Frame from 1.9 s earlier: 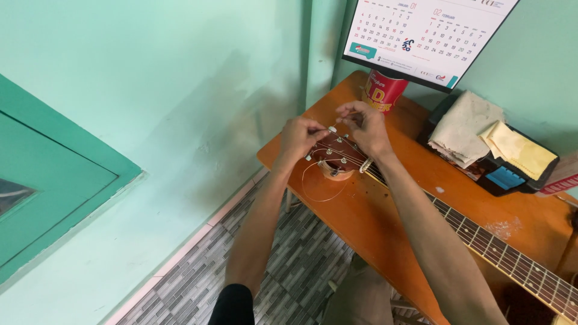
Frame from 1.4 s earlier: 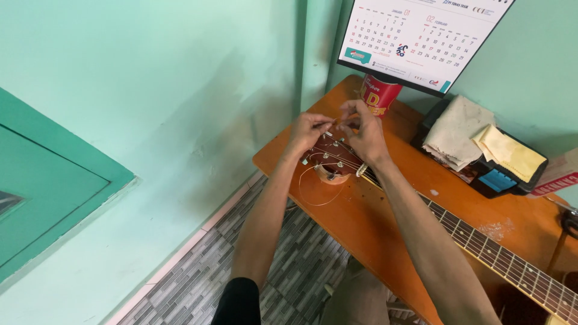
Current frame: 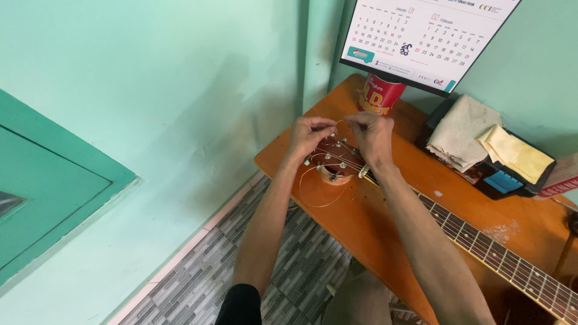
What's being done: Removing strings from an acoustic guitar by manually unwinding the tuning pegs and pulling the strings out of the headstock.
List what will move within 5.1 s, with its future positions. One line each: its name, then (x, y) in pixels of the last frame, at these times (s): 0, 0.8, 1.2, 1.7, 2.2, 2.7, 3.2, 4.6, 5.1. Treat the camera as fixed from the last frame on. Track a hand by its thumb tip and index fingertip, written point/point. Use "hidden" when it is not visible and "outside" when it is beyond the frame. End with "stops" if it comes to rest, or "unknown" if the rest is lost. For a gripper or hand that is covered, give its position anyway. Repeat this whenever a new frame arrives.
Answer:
thin bronze guitar string: (340, 121) (338, 114) (333, 129) (329, 128) (332, 125) (331, 122) (333, 121) (327, 127) (319, 125)
left hand: (336, 130)/(336, 123) (329, 126)/(333, 118) (321, 141)/(322, 133) (319, 135)/(323, 112) (329, 133)/(326, 111) (326, 128)/(320, 108) (326, 127)/(321, 105) (325, 133)/(324, 112) (314, 127)/(314, 107)
right hand: (352, 123)/(343, 118) (358, 119)/(349, 103) (372, 123)/(366, 111) (338, 139)/(335, 129) (338, 135)/(338, 128) (337, 129)/(331, 119) (343, 130)/(340, 115) (337, 133)/(332, 127) (350, 121)/(340, 112)

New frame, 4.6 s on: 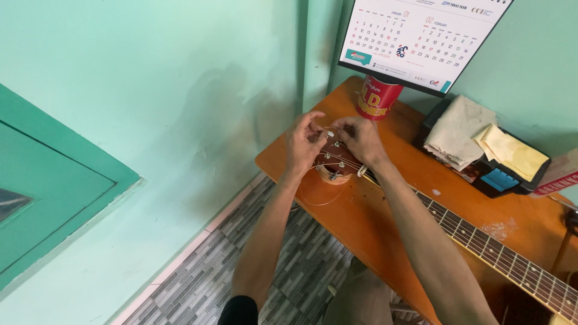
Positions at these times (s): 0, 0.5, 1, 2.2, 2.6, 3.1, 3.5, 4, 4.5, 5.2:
thin bronze guitar string: (326, 127) (318, 126) (331, 131) (345, 127) (335, 129) (338, 127) (345, 124) (342, 122) (344, 126) (345, 126)
left hand: (325, 133)/(323, 113) (313, 128)/(313, 108) (313, 130)/(325, 127) (336, 128)/(342, 123) (324, 135)/(330, 127) (338, 134)/(338, 116) (342, 134)/(341, 119) (338, 126)/(333, 119) (337, 132)/(335, 114) (339, 127)/(331, 121)
right hand: (335, 133)/(331, 128) (348, 121)/(339, 113) (356, 142)/(355, 135) (352, 133)/(354, 120) (373, 123)/(378, 146) (340, 136)/(339, 125) (349, 131)/(350, 119) (346, 146)/(344, 131) (349, 135)/(348, 122) (349, 136)/(350, 123)

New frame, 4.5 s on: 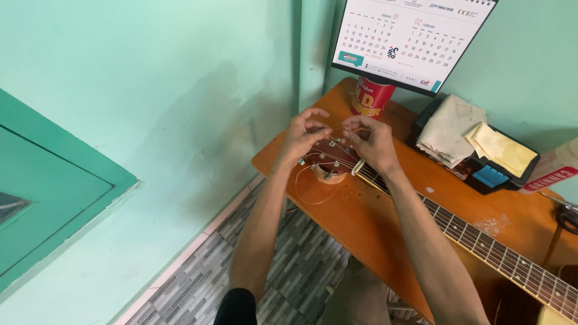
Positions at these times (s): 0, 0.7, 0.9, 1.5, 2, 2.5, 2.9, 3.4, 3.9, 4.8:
thin bronze guitar string: (337, 126) (338, 126) (338, 126) (340, 124) (339, 126) (342, 127) (338, 123) (334, 119) (309, 132) (309, 132)
left hand: (330, 132)/(328, 114) (333, 127)/(325, 121) (333, 126)/(323, 123) (331, 126)/(329, 115) (330, 132)/(333, 125) (339, 133)/(336, 122) (334, 131)/(331, 110) (327, 120)/(316, 90) (307, 110)/(304, 92) (304, 158)/(306, 152)
right hand: (342, 135)/(341, 122) (343, 136)/(343, 123) (340, 135)/(340, 122) (349, 130)/(349, 121) (345, 134)/(343, 124) (344, 135)/(344, 124) (345, 133)/(345, 121) (352, 132)/(342, 121) (349, 132)/(346, 122) (378, 186)/(378, 171)

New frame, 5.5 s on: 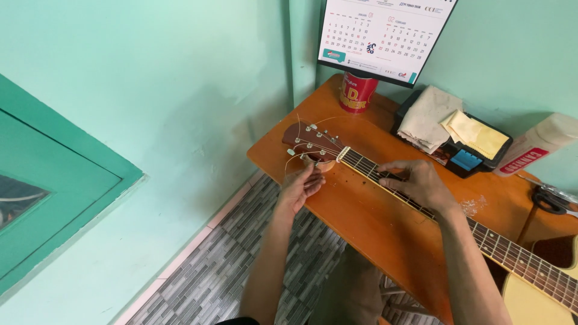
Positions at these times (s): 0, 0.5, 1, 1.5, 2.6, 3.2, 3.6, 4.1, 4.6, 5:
chrome guitar tuning peg: (304, 158) (305, 159) (305, 159) (305, 158) (308, 158) (320, 156) (306, 156) stops
left hand: (312, 162)/(318, 170) (314, 163)/(316, 167) (319, 164)/(317, 165) (318, 164)/(314, 165) (318, 163)/(317, 165) (330, 163)/(328, 160) (311, 159)/(316, 164) (319, 161)/(316, 173) (321, 163)/(317, 166) (313, 157)/(319, 166)
right hand: (379, 182)/(378, 169) (381, 185)/(377, 170) (382, 183)/(380, 171) (375, 185)/(376, 170) (376, 182)/(374, 165) (405, 189)/(399, 174) (395, 191)/(392, 172) stops

